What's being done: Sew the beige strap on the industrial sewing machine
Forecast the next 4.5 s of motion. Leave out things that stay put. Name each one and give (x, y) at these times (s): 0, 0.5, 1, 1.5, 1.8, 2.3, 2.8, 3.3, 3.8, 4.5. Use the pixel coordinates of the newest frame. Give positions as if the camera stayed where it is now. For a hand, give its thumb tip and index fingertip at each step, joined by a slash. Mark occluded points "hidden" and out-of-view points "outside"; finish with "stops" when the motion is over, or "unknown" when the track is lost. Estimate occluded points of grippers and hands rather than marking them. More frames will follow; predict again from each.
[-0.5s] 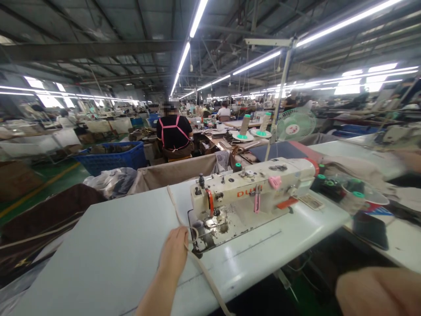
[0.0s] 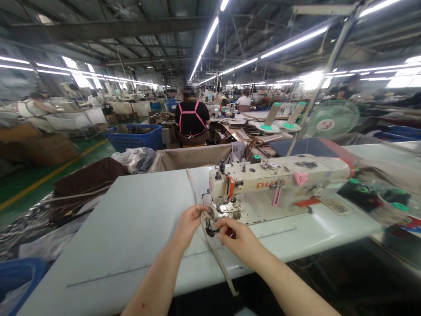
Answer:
left hand: (208, 216)/(208, 210) (209, 220)/(206, 210) (208, 229)/(212, 215) (211, 223)/(212, 216) (213, 223)/(212, 213) (212, 224)/(213, 211) (213, 227)/(213, 212) (211, 227)/(211, 212) stops
right hand: (219, 236)/(214, 228) (224, 227)/(219, 216) (217, 224)/(211, 219) (215, 224)/(211, 216) (216, 224)/(211, 217) (215, 225)/(210, 219) (216, 217)/(211, 222) (214, 215)/(211, 222) (215, 215)/(212, 226) (215, 215)/(213, 228)

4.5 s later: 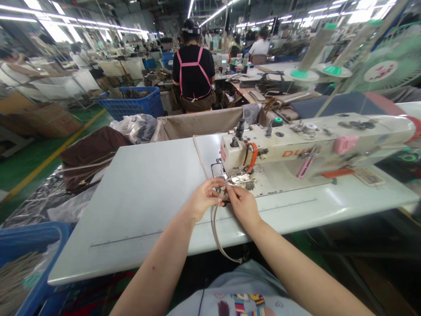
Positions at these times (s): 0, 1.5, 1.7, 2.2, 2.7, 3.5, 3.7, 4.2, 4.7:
left hand: (225, 201)/(223, 182) (221, 184)/(214, 180) (220, 184)/(221, 185) (218, 181)/(212, 181) (220, 184)/(215, 183) (215, 186)/(220, 178) (216, 185)/(219, 180) (221, 183)/(219, 185) (213, 180)/(207, 172)
right hand: (228, 186)/(226, 198) (227, 188)/(220, 187) (225, 191)/(220, 190) (224, 190)/(224, 194) (223, 191)/(225, 193) (219, 196)/(222, 193) (221, 196)/(224, 194) (227, 192)/(223, 193) (220, 196)/(220, 207)

